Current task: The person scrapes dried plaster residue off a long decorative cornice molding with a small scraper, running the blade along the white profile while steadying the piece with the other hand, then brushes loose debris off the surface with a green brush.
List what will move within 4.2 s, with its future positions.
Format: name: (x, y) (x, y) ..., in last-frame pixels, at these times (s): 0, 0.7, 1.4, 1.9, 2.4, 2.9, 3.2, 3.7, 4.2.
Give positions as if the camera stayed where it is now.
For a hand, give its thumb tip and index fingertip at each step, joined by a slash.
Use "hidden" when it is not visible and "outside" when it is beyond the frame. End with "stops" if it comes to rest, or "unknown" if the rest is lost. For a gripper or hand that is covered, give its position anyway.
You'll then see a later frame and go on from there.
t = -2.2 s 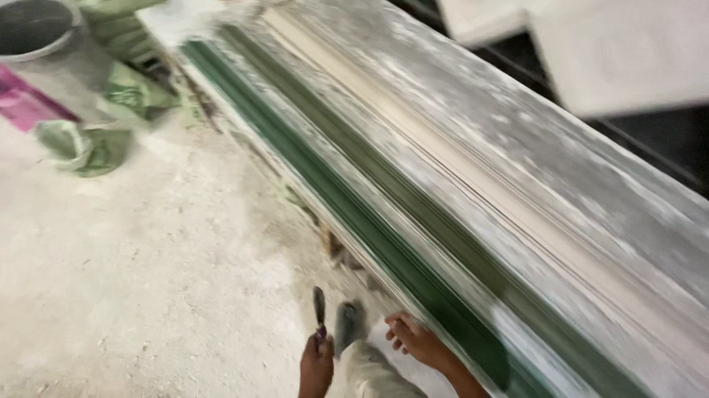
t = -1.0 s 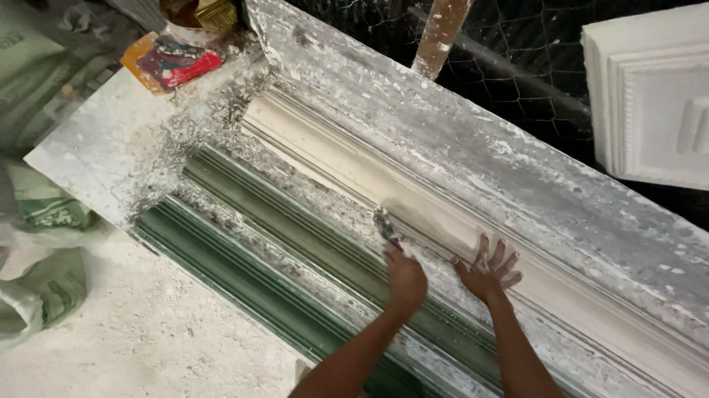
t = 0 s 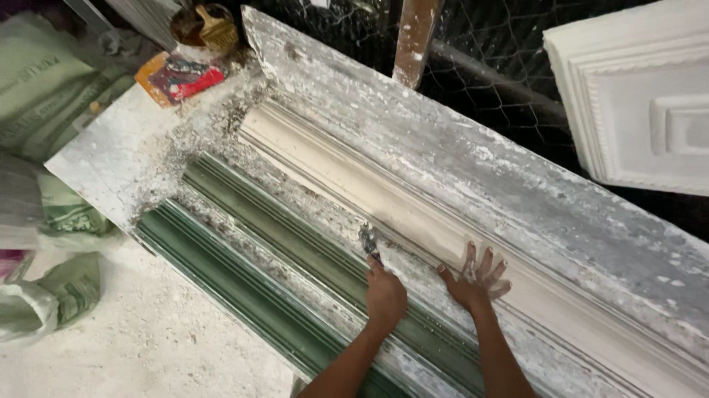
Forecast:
small metal scraper: (370, 244) (337, 218) (282, 173) (277, 170) (251, 150) (263, 153) (353, 248) (388, 248) (442, 284)
left hand: (391, 278)/(373, 261) (365, 242)/(357, 240) (315, 201)/(309, 189) (283, 173)/(261, 156) (278, 169)/(269, 166) (259, 163)/(263, 161) (332, 259)/(338, 248) (357, 260)/(366, 256) (415, 295)/(419, 291)
right hand: (436, 268)/(471, 243) (436, 268)/(470, 243) (443, 270)/(477, 246) (447, 273)/(483, 248) (448, 269)/(485, 243) (452, 272)/(487, 247) (467, 294)/(499, 280) (499, 370)/(543, 369) (497, 374)/(543, 371)

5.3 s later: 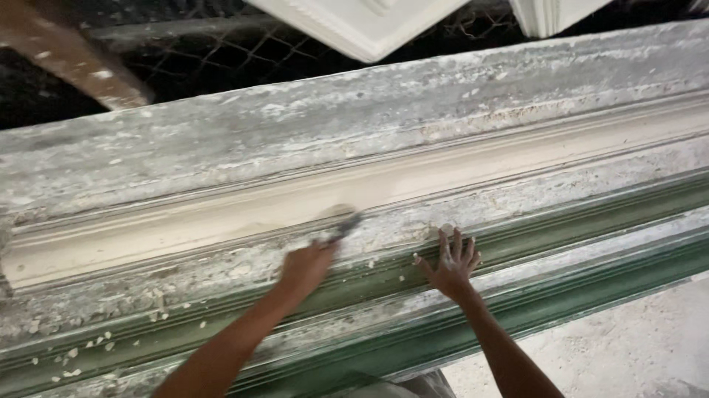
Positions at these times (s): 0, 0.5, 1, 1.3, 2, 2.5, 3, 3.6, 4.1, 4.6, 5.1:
small metal scraper: (342, 230) (467, 202) (490, 189) (506, 190) (534, 186) (584, 176) (628, 162) (673, 152) (674, 148) outside (697, 154)
left hand: (333, 256)/(339, 245) (455, 224)/(454, 219) (487, 208)/(480, 212) (497, 212)/(498, 207) (523, 211)/(525, 199) (584, 194)/(585, 186) (618, 182)/(615, 179) (663, 171)/(662, 163) (671, 171)/(668, 165) outside (683, 172)/(695, 154)
right hand: (417, 260)/(441, 229) (437, 283)/(442, 250) (545, 234)/(561, 204) (544, 233)/(562, 203) (627, 209)/(647, 182) (636, 203)/(654, 176) (630, 205)/(648, 179) outside outside outside outside

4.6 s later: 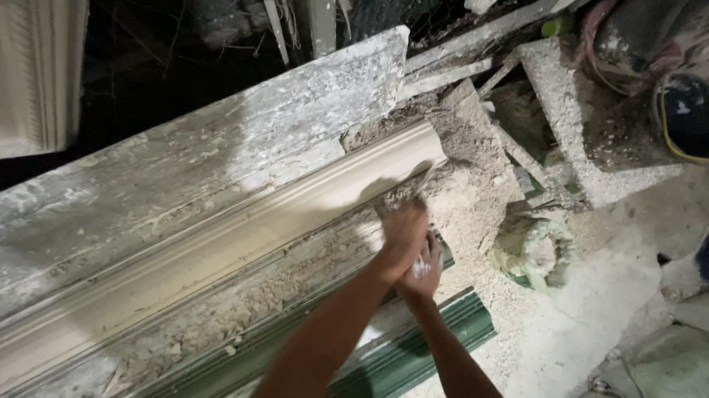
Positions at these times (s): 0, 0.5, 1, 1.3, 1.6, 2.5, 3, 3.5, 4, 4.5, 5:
small metal scraper: (421, 188) (305, 257) (279, 281) (292, 270) (348, 247) (355, 232) (305, 265) outside outside outside outside
left hand: (427, 216)/(423, 204) (282, 291)/(293, 264) (256, 314)/(270, 292) (270, 295)/(281, 278) (339, 265)/(338, 258) (349, 247)/(349, 241) (291, 297)/(289, 279) outside outside outside outside
right hand: (396, 258)/(414, 234) (404, 252)/(407, 234) (403, 247)/(406, 226) (404, 247)/(408, 225) (406, 247)/(411, 226) (406, 233)/(423, 211) (384, 274)/(381, 258) (263, 338)/(266, 331) outside outside outside

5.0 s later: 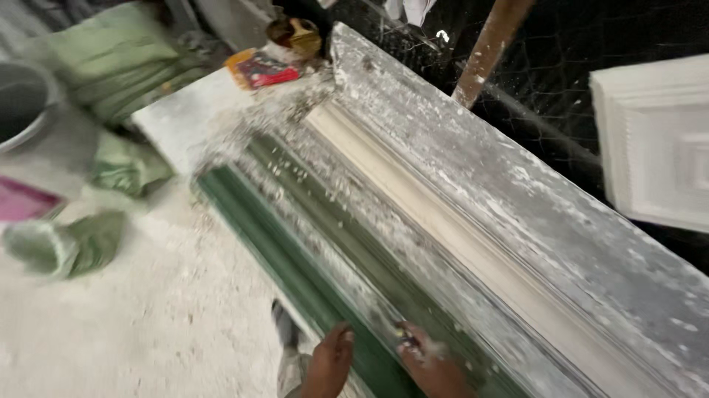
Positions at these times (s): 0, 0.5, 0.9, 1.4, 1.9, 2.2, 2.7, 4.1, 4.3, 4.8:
small metal scraper: (403, 333) (393, 182) (385, 175) (390, 170) (392, 211) (387, 175) (429, 210) (335, 182) (315, 214) (332, 255)
left hand: (350, 335)/(349, 330) (379, 182)/(385, 169) (378, 171)/(376, 172) (356, 168)/(357, 153) (375, 198)/(382, 207) (367, 176)/(368, 178) (411, 202)/(404, 206) (318, 201)/(319, 188) (308, 231)/(304, 220) (323, 274)/(317, 263)
right hand: (401, 345)/(402, 328) (394, 193)/(401, 187) (378, 173)/(385, 180) (386, 169)/(399, 181) (404, 218)/(402, 227) (419, 270)/(436, 263) (452, 317)/(473, 311) (434, 247)/(442, 247) (384, 226)/(387, 224) (427, 281)/(429, 277)

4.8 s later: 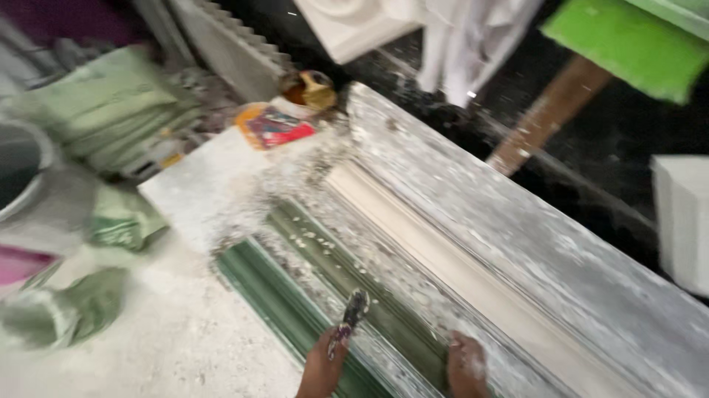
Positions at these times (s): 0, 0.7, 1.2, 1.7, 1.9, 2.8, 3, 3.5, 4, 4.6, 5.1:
small metal scraper: (351, 315) (429, 232) (550, 329) (473, 287) (592, 384) outside (548, 344) outside (552, 330) outside outside
left hand: (343, 338)/(335, 324) (412, 230)/(421, 222) (529, 323)/(528, 322) (457, 285)/(457, 282) (560, 369)/(553, 365) outside (542, 339)/(534, 332) outside (540, 328)/(546, 320) outside outside
right hand: (453, 340)/(454, 334) outside outside outside outside outside outside outside outside outside outside

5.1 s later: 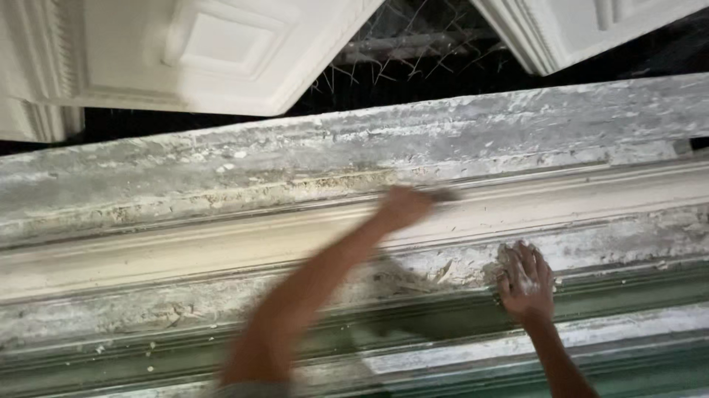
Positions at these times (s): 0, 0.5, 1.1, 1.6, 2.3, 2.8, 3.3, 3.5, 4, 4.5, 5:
small metal scraper: (440, 196) (269, 201) (515, 170) (492, 180) (453, 176) (442, 181) (443, 189) (522, 187) (572, 178) (575, 177) (529, 175)
left hand: (424, 210)/(426, 205) (266, 209)/(268, 194) (493, 182)/(499, 174) (471, 192)/(470, 187) (440, 180)/(431, 180) (435, 191)/(425, 183) (418, 198)/(440, 186) (505, 200)/(522, 198) (539, 189)/(536, 185) (554, 184)/(551, 181) (517, 181)/(511, 178)
right hand: (503, 273)/(509, 250) (500, 272)/(508, 248) (528, 275)/(534, 253) (617, 252)/(623, 233) (618, 256)/(627, 233) (619, 254)/(627, 231) (619, 256)/(631, 231) stops

